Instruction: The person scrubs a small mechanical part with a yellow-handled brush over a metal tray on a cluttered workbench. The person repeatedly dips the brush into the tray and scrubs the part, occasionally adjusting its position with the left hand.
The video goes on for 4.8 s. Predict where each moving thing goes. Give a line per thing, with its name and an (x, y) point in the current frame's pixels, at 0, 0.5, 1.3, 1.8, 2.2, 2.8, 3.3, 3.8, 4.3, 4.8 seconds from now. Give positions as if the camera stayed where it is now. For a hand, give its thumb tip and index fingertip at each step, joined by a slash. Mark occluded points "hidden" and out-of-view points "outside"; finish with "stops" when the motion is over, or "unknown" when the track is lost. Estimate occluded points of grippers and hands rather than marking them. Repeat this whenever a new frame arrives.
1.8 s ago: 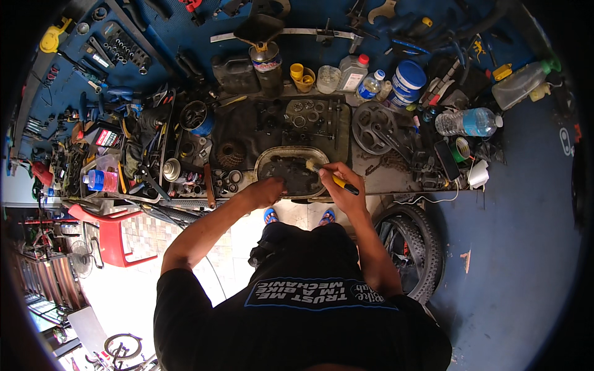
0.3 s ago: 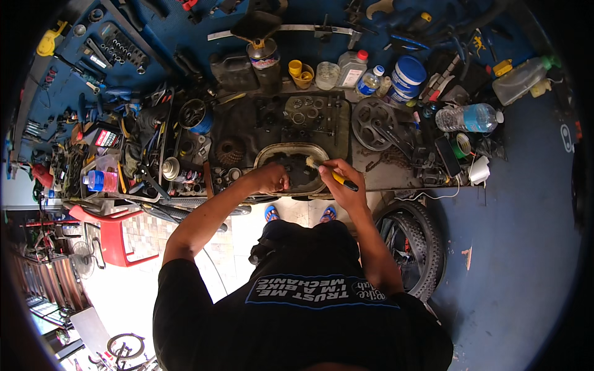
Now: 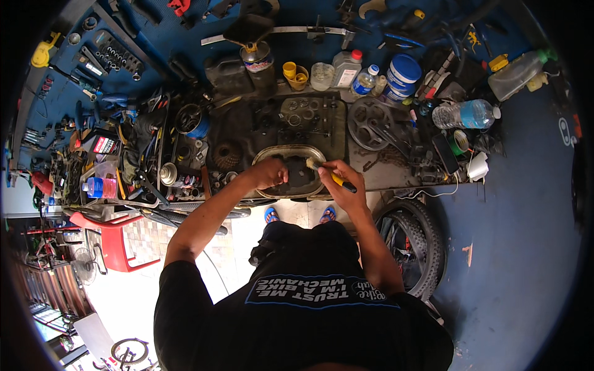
yellow-handled brush: (332, 176) (322, 189) (330, 178) (329, 179) (329, 179) (332, 183) (331, 181) (325, 179) (326, 178) (335, 179)
left hand: (281, 182)/(284, 180) (309, 126)/(313, 122) (278, 193)/(295, 185) (276, 192)/(282, 186) (277, 185)/(282, 180) (308, 135)/(310, 130) (293, 148)/(297, 144) (283, 191)/(293, 185) (284, 187)/(288, 183) (284, 168)/(290, 160)
right hand: (320, 172)/(323, 167) (312, 187)/(317, 180) (319, 175)/(323, 169) (317, 177)/(322, 170) (318, 177)/(322, 170) (322, 180)/(326, 174) (321, 178)/(325, 172) (313, 178)/(318, 169) (315, 178)/(320, 170) (324, 177)/(329, 171)

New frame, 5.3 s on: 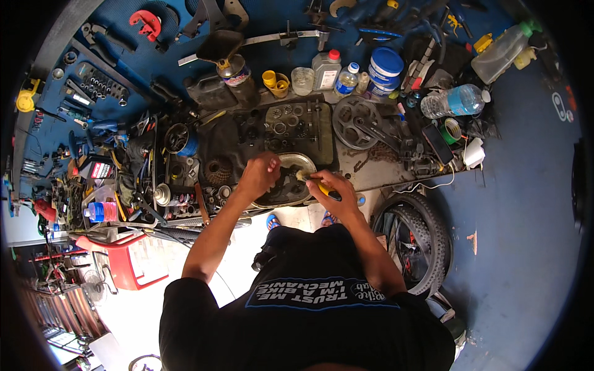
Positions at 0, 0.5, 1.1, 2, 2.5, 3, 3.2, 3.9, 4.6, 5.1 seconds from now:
left hand: (276, 169)/(277, 163) (297, 132)/(300, 127) (273, 198)/(281, 188) (260, 197)/(263, 192) (263, 184)/(265, 175) (273, 176)/(273, 170) (287, 150)/(288, 144) (277, 167)/(278, 159) (288, 199)/(299, 191) (271, 200)/(279, 195)

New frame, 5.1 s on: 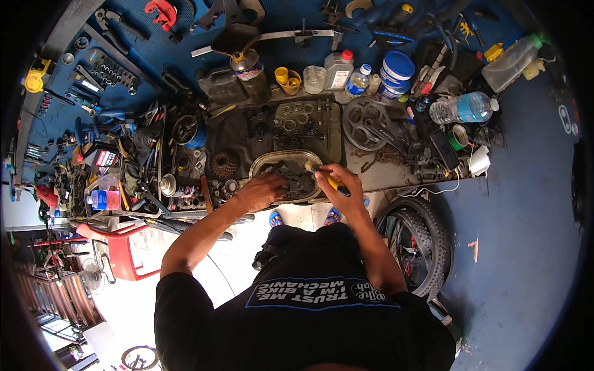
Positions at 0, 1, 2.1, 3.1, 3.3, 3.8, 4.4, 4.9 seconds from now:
left hand: (277, 196)/(285, 192) (262, 190)/(266, 189) (267, 181)/(268, 174) (304, 137)/(304, 129) (303, 134)/(305, 126) (284, 181)/(283, 170) (270, 198)/(275, 189) (268, 195)/(271, 192)

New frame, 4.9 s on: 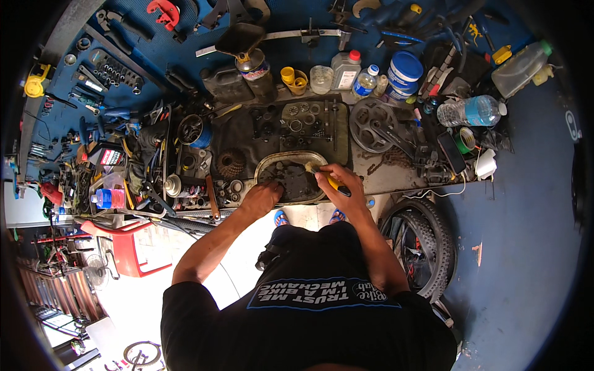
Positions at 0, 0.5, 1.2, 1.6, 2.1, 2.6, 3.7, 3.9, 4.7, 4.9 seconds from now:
left hand: (274, 196)/(276, 192) (275, 193)/(279, 186) (274, 179)/(277, 173) (292, 173)/(290, 171) (293, 165)/(299, 162) (292, 164)/(297, 160) (307, 162)/(308, 155) (299, 168)/(299, 165) (284, 170)/(286, 162) (274, 198)/(278, 187)
right hand: (317, 178)/(322, 170) (317, 178)/(322, 170) (319, 178)/(324, 170) (320, 178)/(325, 171) (320, 176)/(325, 170) (314, 166)/(316, 171) (321, 173)/(323, 175) (321, 179)/(323, 179) (320, 178)/(323, 176) (314, 175)/(318, 172)

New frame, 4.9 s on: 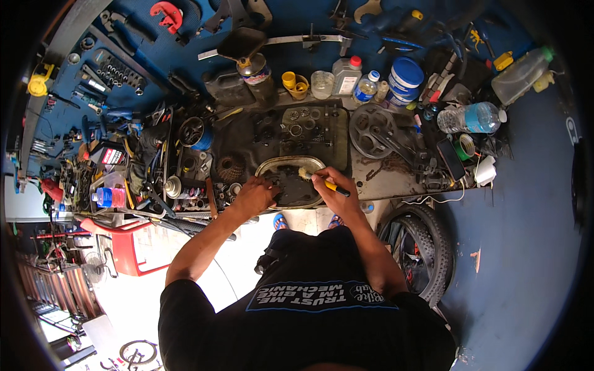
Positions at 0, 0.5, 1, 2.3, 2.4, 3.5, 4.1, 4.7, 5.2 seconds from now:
left hand: (274, 202)/(277, 190) (266, 195)/(271, 191) (267, 190)/(271, 183) (287, 173)/(290, 168) (288, 170)/(290, 164) (289, 146)/(292, 138) (278, 200)/(283, 194) (279, 199)/(287, 194) (281, 193)/(285, 189)

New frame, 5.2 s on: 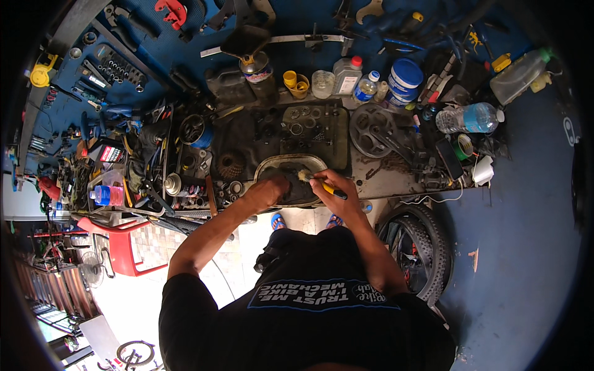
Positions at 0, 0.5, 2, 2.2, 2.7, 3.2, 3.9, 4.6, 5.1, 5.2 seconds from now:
left hand: (281, 192)/(285, 187) (280, 172)/(284, 169) (309, 136)/(311, 129) (290, 149)/(294, 139) (277, 202)/(285, 195) (273, 199)/(279, 195) (270, 199)/(274, 196) (273, 192)/(277, 188) stops

